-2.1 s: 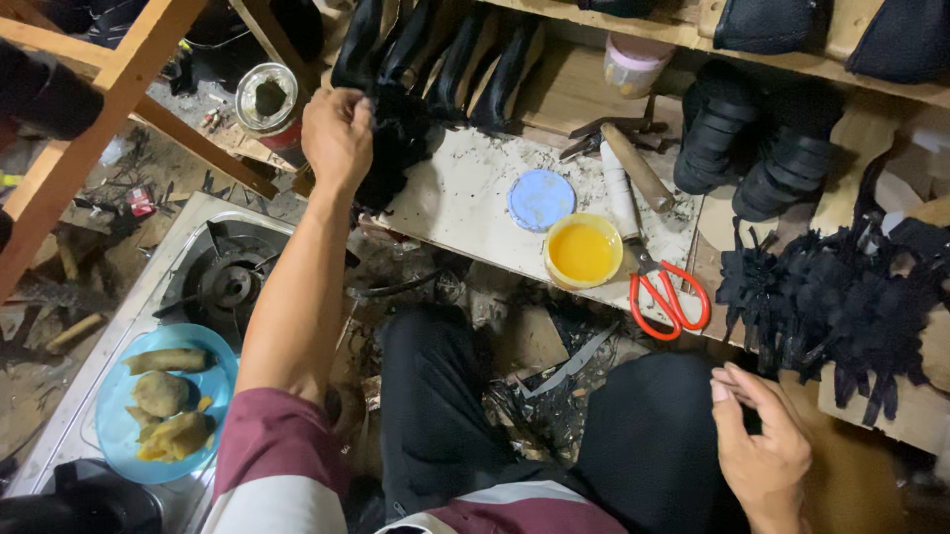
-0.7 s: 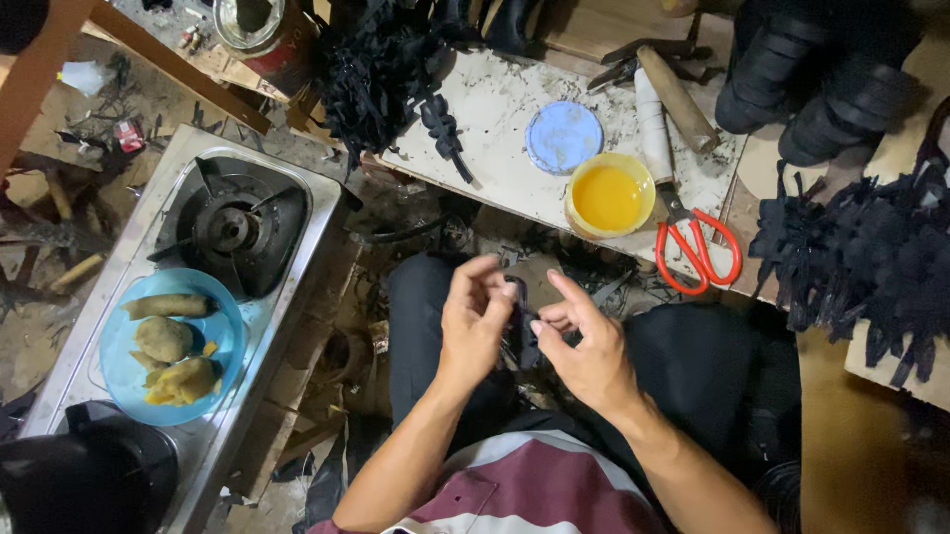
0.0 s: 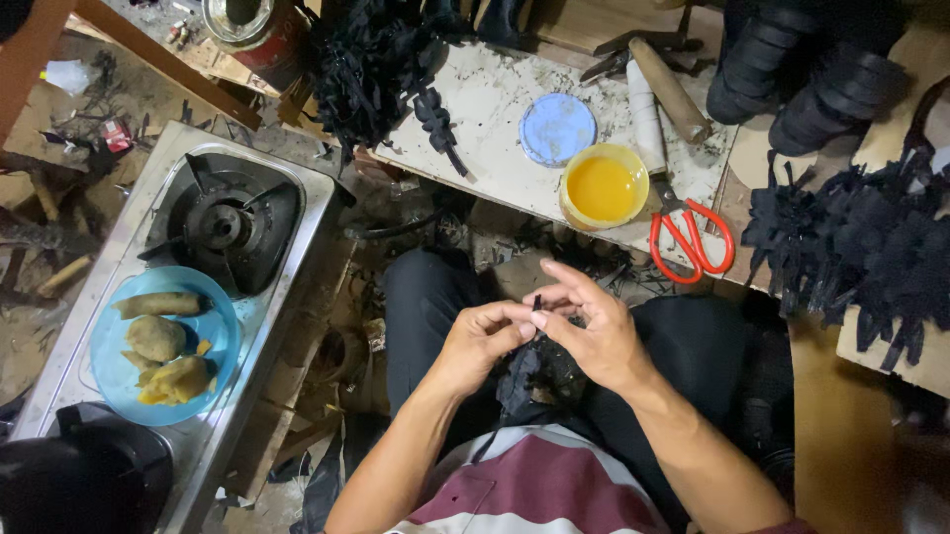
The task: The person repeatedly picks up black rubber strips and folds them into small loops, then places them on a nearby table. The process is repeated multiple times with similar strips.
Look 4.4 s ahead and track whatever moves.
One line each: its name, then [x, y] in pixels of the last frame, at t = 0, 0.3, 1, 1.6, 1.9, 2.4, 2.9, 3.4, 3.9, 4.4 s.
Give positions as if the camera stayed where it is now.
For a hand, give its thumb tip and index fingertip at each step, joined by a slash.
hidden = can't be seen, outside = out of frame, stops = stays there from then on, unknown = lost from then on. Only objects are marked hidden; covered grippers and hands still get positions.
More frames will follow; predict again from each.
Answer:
black flower-shaped strip: [518, 378] [515, 379] [512, 361] [529, 364] [532, 370] [532, 360] [552, 298] [516, 273] [511, 258] [519, 253]
left hand: [529, 329]/[539, 321] [524, 336]/[527, 325] [508, 310]/[517, 296] [525, 311]/[535, 294] [529, 315]/[538, 293] [523, 309]/[526, 282] [548, 340]/[551, 343] [525, 309]/[524, 319] [521, 289]/[514, 304] [526, 287]/[527, 296]
right hand: [541, 318]/[549, 263] [547, 302]/[552, 271] [580, 242]/[600, 194] [558, 316]/[539, 289] [570, 312]/[542, 298] [566, 312]/[565, 274] [556, 309]/[578, 247] [593, 242]/[612, 213] [558, 332]/[542, 314] [572, 337]/[546, 326]

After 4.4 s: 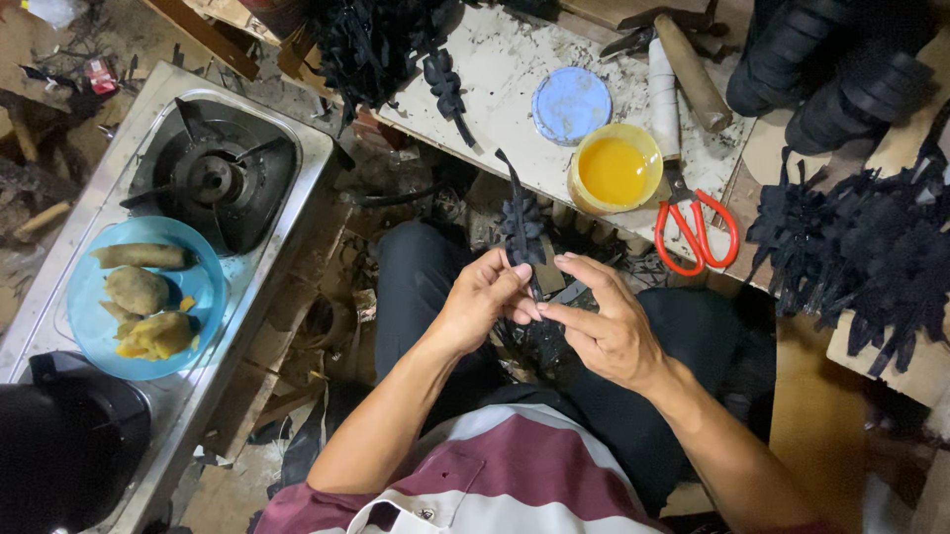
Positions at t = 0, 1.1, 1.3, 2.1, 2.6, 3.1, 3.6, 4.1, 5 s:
black flower-shaped strip: [521, 230] [662, 266] [855, 275] outside hidden hidden hidden hidden hidden
black flower-shaped strip: [444, 85] [444, 85] [444, 85] [444, 85] [444, 85] [448, 95] [489, 204] [539, 317] [507, 315]
left hand: [525, 266]/[525, 275] [549, 311]/[558, 304] [504, 292]/[512, 282] [471, 253]/[477, 247] [477, 222]/[480, 217] [447, 110]/[469, 101] [493, 166]/[500, 161] [553, 296]/[553, 286] [522, 282]/[520, 273]
right hand: [568, 320]/[543, 306] [663, 289]/[722, 246] [838, 295]/[935, 276] outside outside [882, 332]/[939, 312] [726, 289]/[748, 257] [563, 278]/[581, 235] [581, 208]/[608, 172]

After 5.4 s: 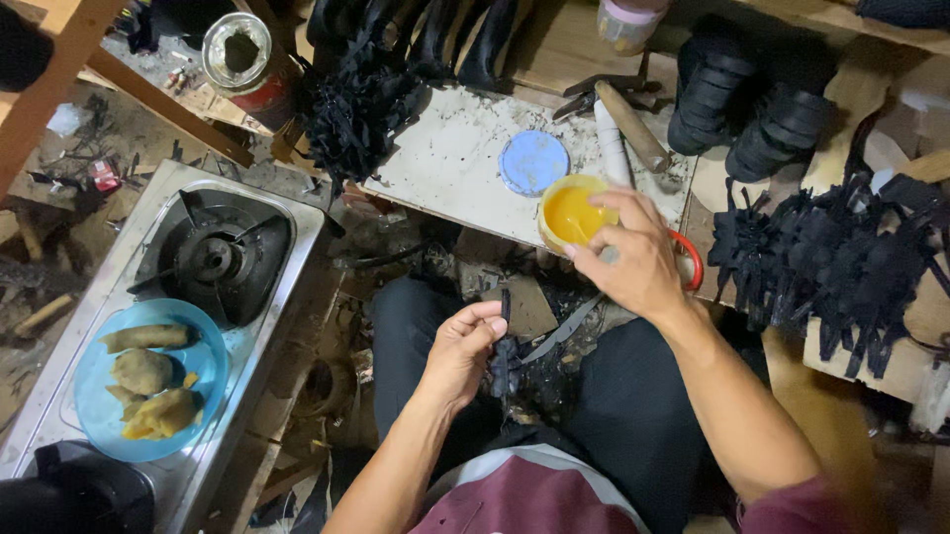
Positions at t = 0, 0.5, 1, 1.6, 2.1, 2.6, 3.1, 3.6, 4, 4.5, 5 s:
black flower-shaped strip: [505, 363] [522, 375] [523, 386] [542, 309] [534, 299] [504, 279] [503, 276] [497, 269] [496, 270] [496, 269] [553, 306]
left hand: [503, 323]/[508, 307] [517, 327]/[522, 308] [521, 348]/[532, 312] [529, 348]/[536, 324] [540, 344]/[535, 351] [517, 316]/[521, 318] [515, 309]/[515, 316] [508, 302]/[510, 306] [508, 301]/[509, 305] [508, 300]/[509, 306] [547, 342]/[545, 345]
right hand: [573, 253]/[591, 247] [548, 325]/[528, 304] [565, 308]/[543, 288] [543, 328]/[567, 263] [554, 317]/[571, 266] [547, 355]/[549, 319] [545, 355]/[534, 334] [555, 350]/[541, 335] [551, 359]/[528, 338] [555, 356]/[531, 332] [563, 333]/[578, 291]

